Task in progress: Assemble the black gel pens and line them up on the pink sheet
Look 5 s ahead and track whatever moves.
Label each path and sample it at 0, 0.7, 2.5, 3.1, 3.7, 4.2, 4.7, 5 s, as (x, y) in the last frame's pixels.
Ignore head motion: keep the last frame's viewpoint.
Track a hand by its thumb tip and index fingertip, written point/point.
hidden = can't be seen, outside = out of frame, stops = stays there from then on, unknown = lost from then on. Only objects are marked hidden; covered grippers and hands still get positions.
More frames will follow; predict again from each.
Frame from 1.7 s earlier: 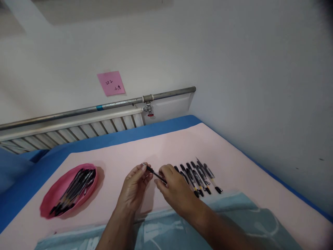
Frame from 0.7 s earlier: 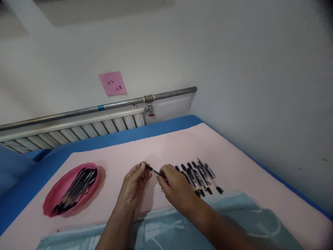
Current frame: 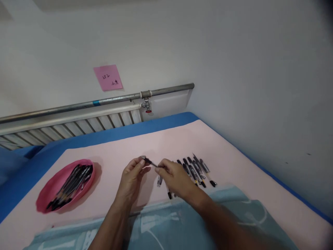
black gel pen: (155, 165) (158, 158) (56, 167) hidden hidden hidden hidden hidden
black and clear pen cap: (160, 181) (143, 169) (56, 162) hidden hidden hidden hidden hidden
clear pen barrel with black grip: (169, 191) (169, 191) (169, 191) (169, 191) (167, 184) (154, 176) (142, 173) (145, 176)
left hand: (145, 161)/(146, 159) (144, 171)/(142, 171) (61, 169)/(61, 163) (88, 158)/(90, 154) (163, 174)/(161, 176) (153, 178)/(150, 179) (143, 172)/(142, 174) (149, 170)/(149, 172)
right hand: (158, 166)/(160, 172) (162, 163)/(163, 167) (154, 172)/(152, 170) (171, 159)/(168, 161) (177, 161)/(175, 163) (171, 166)/(170, 169) (161, 177)/(157, 175) (160, 167)/(159, 169)

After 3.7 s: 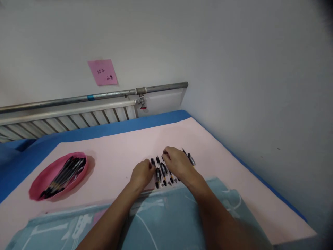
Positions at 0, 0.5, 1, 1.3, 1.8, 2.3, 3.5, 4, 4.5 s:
clear pen barrel with black grip: (155, 173) (144, 167) (132, 163) (134, 165) (154, 144) (155, 143) (131, 170) stops
thin black ink refill: hidden (152, 173) (152, 173) (152, 173) (152, 173) (146, 180) (115, 151) stops
left hand: (153, 165)/(151, 167) (144, 169)/(141, 170) (135, 164)/(134, 165) (140, 162)/(140, 163) (149, 163)/(154, 161) (146, 168)/(145, 168) (118, 148)/(118, 145) (116, 147)/(116, 145) (116, 148)/(115, 145)
right hand: (166, 153)/(165, 156) (160, 158)/(160, 161) (151, 168)/(147, 167) (150, 158)/(150, 160) (157, 152)/(155, 147) (158, 151)/(157, 147) (143, 176)/(137, 174) stops

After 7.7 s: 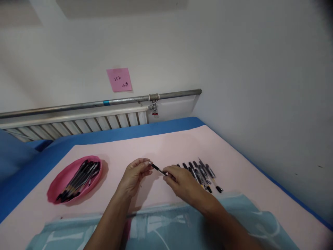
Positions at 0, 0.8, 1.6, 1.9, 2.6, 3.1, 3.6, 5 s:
clear pen barrel with black grip: (162, 172) (160, 170) (159, 168) (159, 168) (159, 167) (156, 166) (176, 164) (160, 175)
small metal pen tip cone: (150, 163) (149, 163) (147, 161) (146, 161) (146, 161) (144, 157) (166, 152) (150, 168)
black and clear pen cap: (175, 186) (175, 186) (175, 186) (175, 186) (175, 186) (175, 186) (175, 186) (141, 164)
left hand: (150, 162)/(149, 161) (150, 161)/(149, 161) (149, 160)/(148, 161) (148, 160)/(147, 160) (147, 160)/(147, 162) (154, 161)/(155, 161) (167, 166)/(169, 166) (143, 166)/(141, 164)
right hand: (166, 176)/(162, 175) (165, 173)/(161, 174) (164, 172)/(162, 172) (165, 172)/(163, 174) (166, 171)/(164, 173) (160, 170)/(162, 177) (173, 165)/(168, 156) (159, 177)/(154, 174)

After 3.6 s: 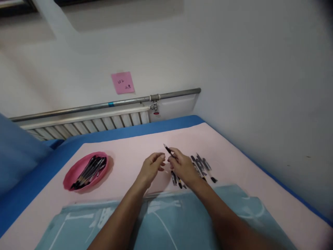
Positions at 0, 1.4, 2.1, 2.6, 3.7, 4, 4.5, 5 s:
clear pen barrel with black grip: (173, 156) (159, 166) (159, 167) (159, 169) hidden hidden hidden hidden
small metal pen tip cone: (164, 145) (150, 160) hidden hidden hidden hidden hidden hidden
black and clear pen cap: (174, 178) (142, 156) (147, 158) (151, 163) hidden hidden hidden hidden
clear pen barrel with black grip: (177, 180) (177, 180) (177, 180) (177, 180) (177, 180) (177, 180) (177, 180) (166, 161)
left hand: (165, 157)/(167, 158) (144, 158)/(142, 157) (150, 161)/(147, 161) (155, 164)/(152, 166) unknown
right hand: (170, 157)/(166, 149) (159, 168)/(154, 166) (158, 168)/(155, 164) (158, 171)/(154, 164) (168, 158)/(166, 154) (181, 149)/(178, 147) (183, 150)/(179, 147) (177, 155)/(175, 156)

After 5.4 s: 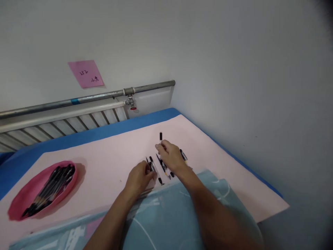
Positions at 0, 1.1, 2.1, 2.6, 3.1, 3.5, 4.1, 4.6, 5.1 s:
clear pen barrel with black grip: (161, 142) (131, 166) (138, 158) (150, 148) (151, 148) (151, 148) (136, 166) (135, 167) (133, 167)
thin black ink refill: (150, 167) (111, 149) (139, 156) (151, 146) (151, 146) (151, 146) hidden hidden hidden
left hand: (154, 171)/(150, 171) (122, 152)/(121, 154) (122, 151)/(127, 152) (145, 170)/(150, 169) (160, 182)/(164, 185) (162, 181)/(164, 184) (127, 155)/(126, 151) (126, 154)/(126, 151) (130, 156)/(131, 154)
right hand: (156, 146)/(158, 152) (137, 171)/(139, 173) (141, 161)/(145, 166) (151, 150)/(154, 155) (151, 150)/(156, 156) (151, 150)/(154, 156) (139, 168)/(141, 170) (138, 171)/(138, 172) (138, 171)/(141, 174)

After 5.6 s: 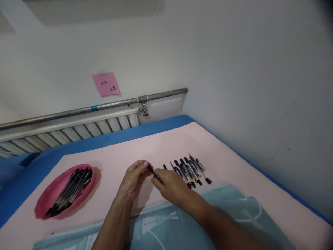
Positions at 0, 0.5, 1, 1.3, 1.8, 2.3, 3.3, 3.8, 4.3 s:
clear pen barrel with black grip: (157, 176) (156, 177) (157, 185) (158, 185) (157, 185) (157, 183) (177, 155) (172, 161) (158, 181)
small metal pen tip cone: (148, 164) (148, 164) (148, 164) (149, 164) (148, 165) (148, 162) (176, 138) (169, 142) (147, 166)
black and clear pen cap: (166, 176) (166, 176) (166, 176) (166, 176) (166, 176) (166, 176) (166, 176) (161, 179) (140, 161)
left hand: (148, 162)/(149, 164) (147, 159)/(149, 162) (148, 161)/(152, 162) (148, 161)/(149, 165) (149, 163)/(150, 166) (148, 161)/(151, 162) (161, 171)/(159, 172) (163, 178)/(158, 178) (140, 160)/(140, 159)
right hand: (154, 179)/(156, 182) (153, 178)/(155, 181) (151, 180)/(154, 187) (152, 178)/(154, 186) (152, 180)/(154, 187) (152, 179)/(155, 186) (174, 152)/(170, 157) (169, 156)/(169, 163) (154, 180)/(157, 185)

